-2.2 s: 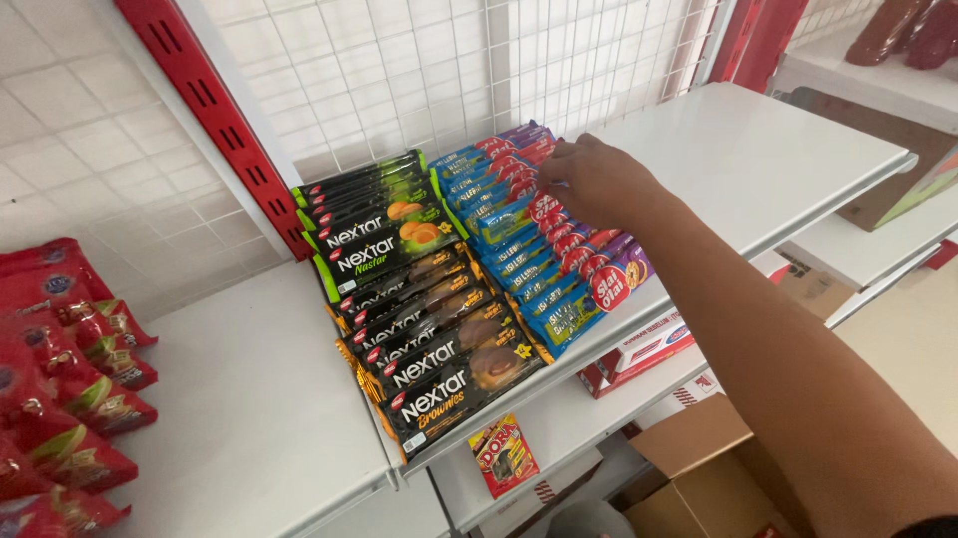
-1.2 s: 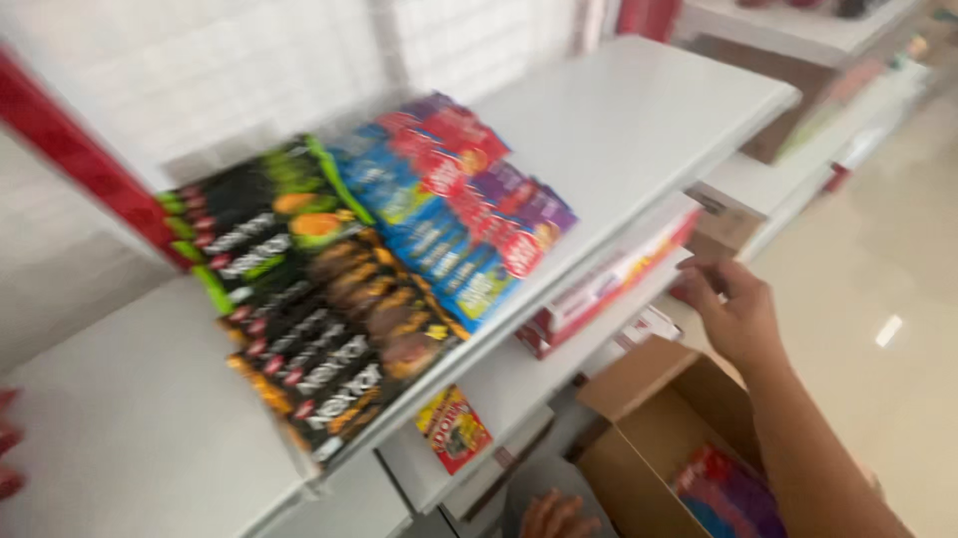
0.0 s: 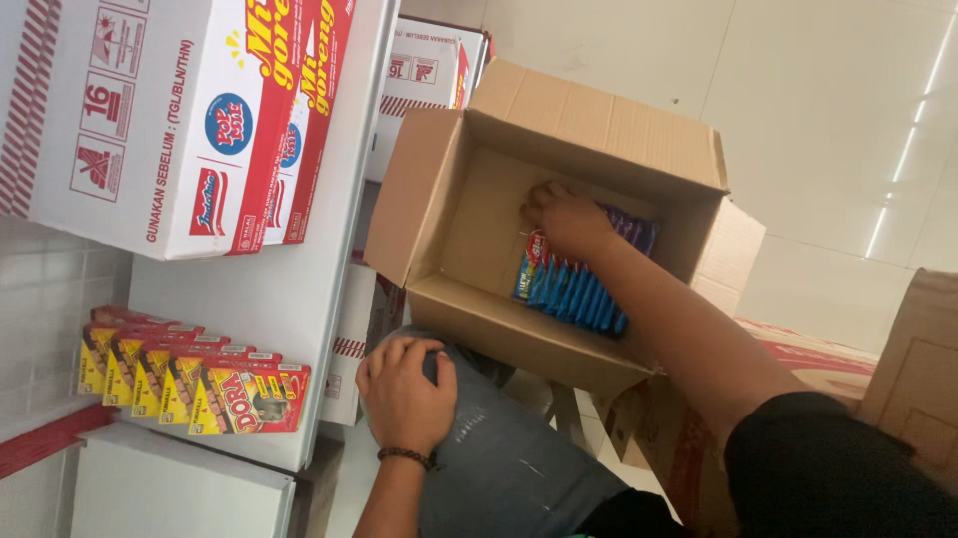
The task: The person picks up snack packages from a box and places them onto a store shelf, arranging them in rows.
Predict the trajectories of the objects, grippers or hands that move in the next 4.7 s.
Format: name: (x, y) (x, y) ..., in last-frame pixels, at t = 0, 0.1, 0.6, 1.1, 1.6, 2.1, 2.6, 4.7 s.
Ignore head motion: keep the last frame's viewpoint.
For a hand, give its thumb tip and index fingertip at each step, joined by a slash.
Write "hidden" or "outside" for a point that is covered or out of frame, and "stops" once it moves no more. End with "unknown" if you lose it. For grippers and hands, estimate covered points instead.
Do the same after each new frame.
red and blue Slai O'lai pack: (533, 254) (533, 252) (530, 257) (516, 179) (472, 101) outside hidden outside
left hand: (441, 357)/(443, 352) (442, 355)/(443, 351) (439, 356)/(442, 351) (444, 357)/(441, 355) (329, 172)/(299, 105) outside unknown
right hand: (551, 228)/(525, 214) (554, 231)/(525, 210) (556, 225)/(544, 221) (584, 172)/(569, 167) (586, 93)/(562, 50) (27, 22)/outside unknown

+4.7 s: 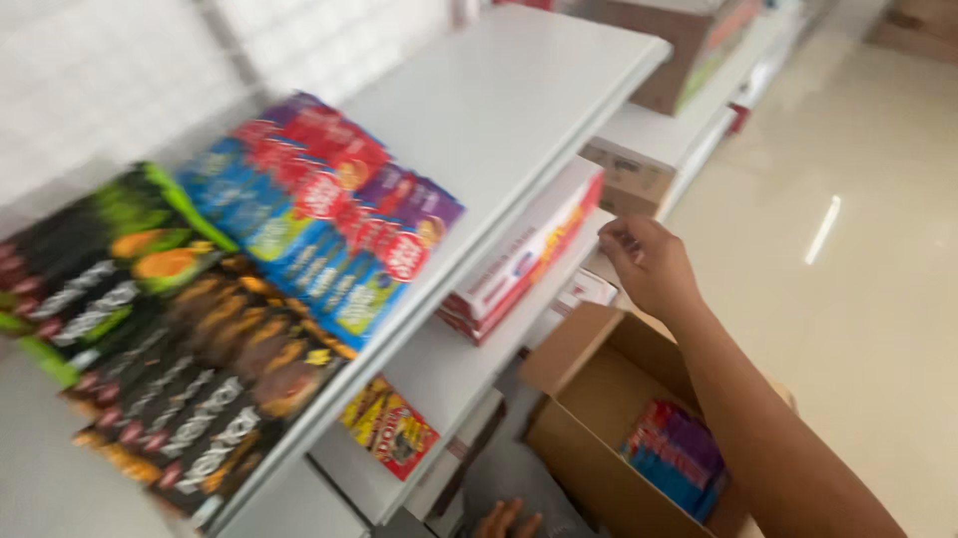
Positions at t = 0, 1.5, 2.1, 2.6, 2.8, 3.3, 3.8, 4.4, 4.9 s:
red and blue Slai O'lai pack: (644, 430) (644, 444) (667, 354) (683, 282) (654, 283) (499, 304) (356, 297) (272, 198) (296, 219)
left hand: (530, 532)/(538, 512) (572, 466)/(576, 460) (571, 480)/(565, 471) (591, 344)/(565, 298) (582, 312)/(547, 264) (410, 314)/(406, 288) (260, 337)/(263, 310) (212, 248)/(200, 226) (256, 265)/(236, 255)
right hand: (607, 240)/(606, 238) (658, 428)/(650, 422) (697, 361)/(688, 353) (719, 281)/(712, 269) (693, 270)/(683, 254) (569, 258)/(545, 238) (496, 234)/(463, 179) (352, 136)/(340, 128) (351, 164)/(338, 158)

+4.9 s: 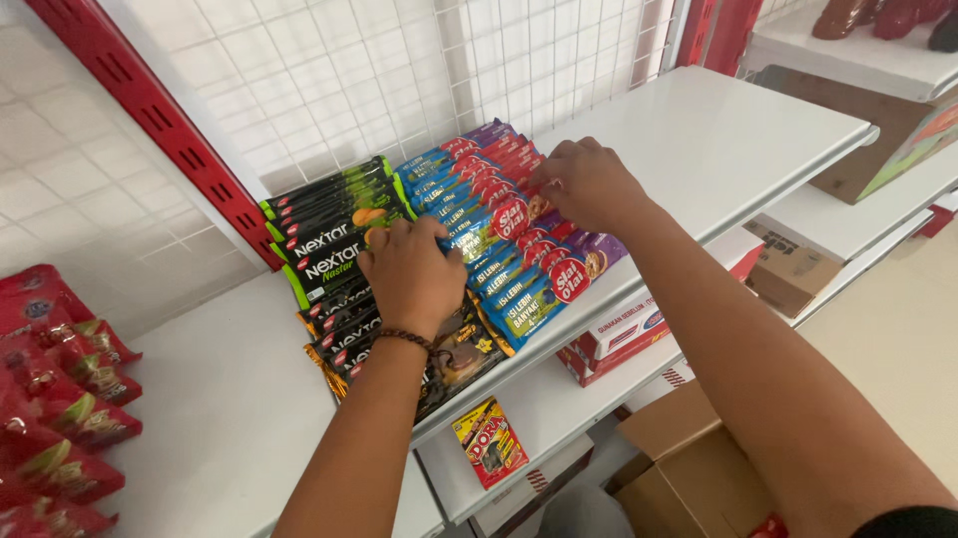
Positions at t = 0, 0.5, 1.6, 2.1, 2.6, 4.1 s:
red and blue Slai O'lai pack: outside outside outside outside (778, 484) (600, 257)
left hand: (455, 253)/(441, 242) (564, 340)/(559, 328) (657, 536)/(659, 535) (657, 537)/(659, 533) (681, 522)/(675, 506) (540, 285)/(524, 263)
right hand: (547, 190)/(536, 184) (732, 246)/(717, 238) outside/(746, 533) outside (827, 507)/(815, 492) (704, 260)/(689, 230)

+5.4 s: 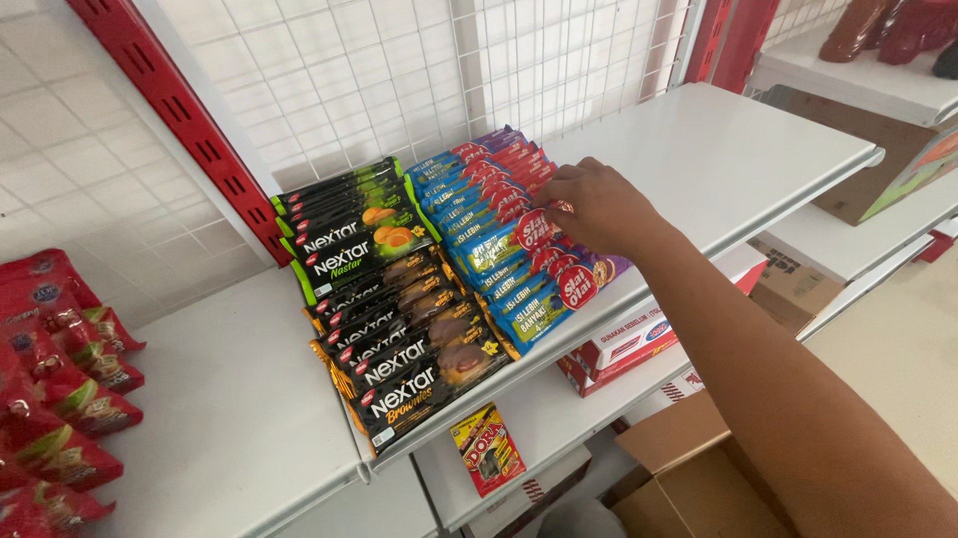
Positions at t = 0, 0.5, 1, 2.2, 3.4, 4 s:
purple and blue Slai O'lai pack: outside outside outside outside (837, 478) (739, 401)
right hand: (547, 210)/(537, 206) (554, 214)/(544, 205) (779, 400)/(773, 398) outside (912, 507)/(884, 483) (830, 409)/(812, 378)

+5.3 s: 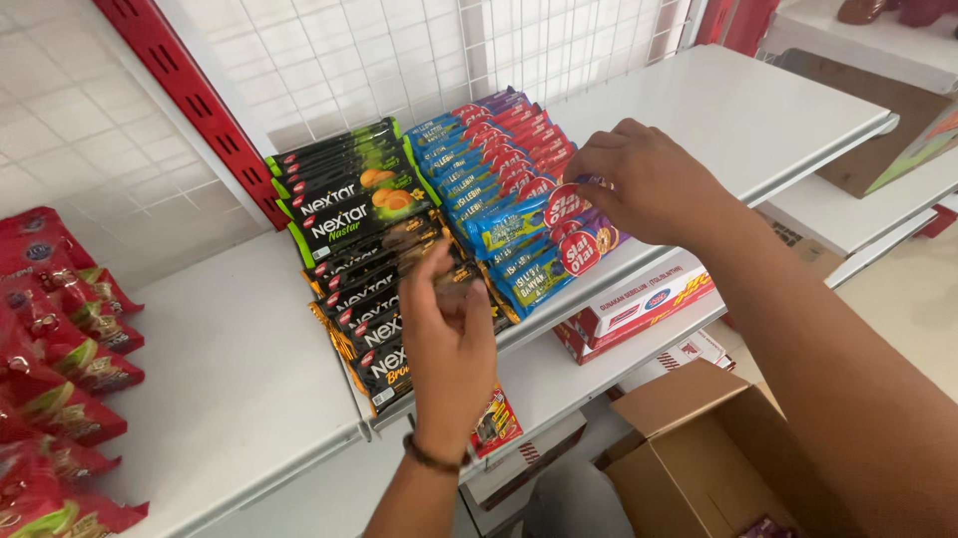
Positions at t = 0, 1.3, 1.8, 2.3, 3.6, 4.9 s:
purple and blue Slai O'lai pack: (569, 259) (589, 270) (584, 261) (589, 262) hidden (584, 274)
purple and blue Slai O'lai pack: hidden hidden hidden hidden outside (898, 392)
right hand: (578, 189)/(574, 183) (617, 269)/(594, 251) (606, 264)/(588, 234) (625, 261)/(612, 231) outside (928, 412)/(917, 394)

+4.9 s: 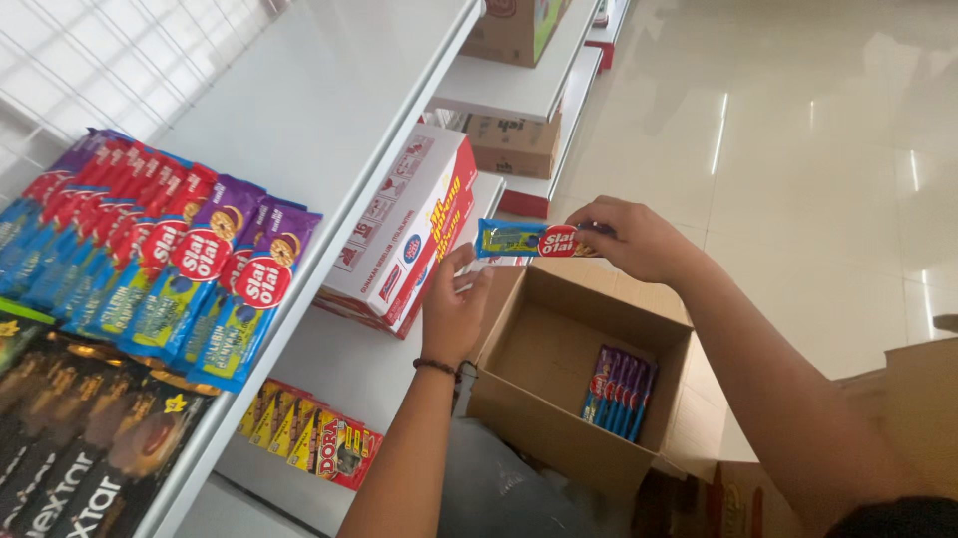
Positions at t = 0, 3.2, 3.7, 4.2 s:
purple and blue Slai O'lai pack: (545, 241) outside hidden hidden
right hand: (581, 237)/(573, 226) (345, 162)/(335, 152) (590, 349)/(587, 344) (600, 387)/(596, 388)

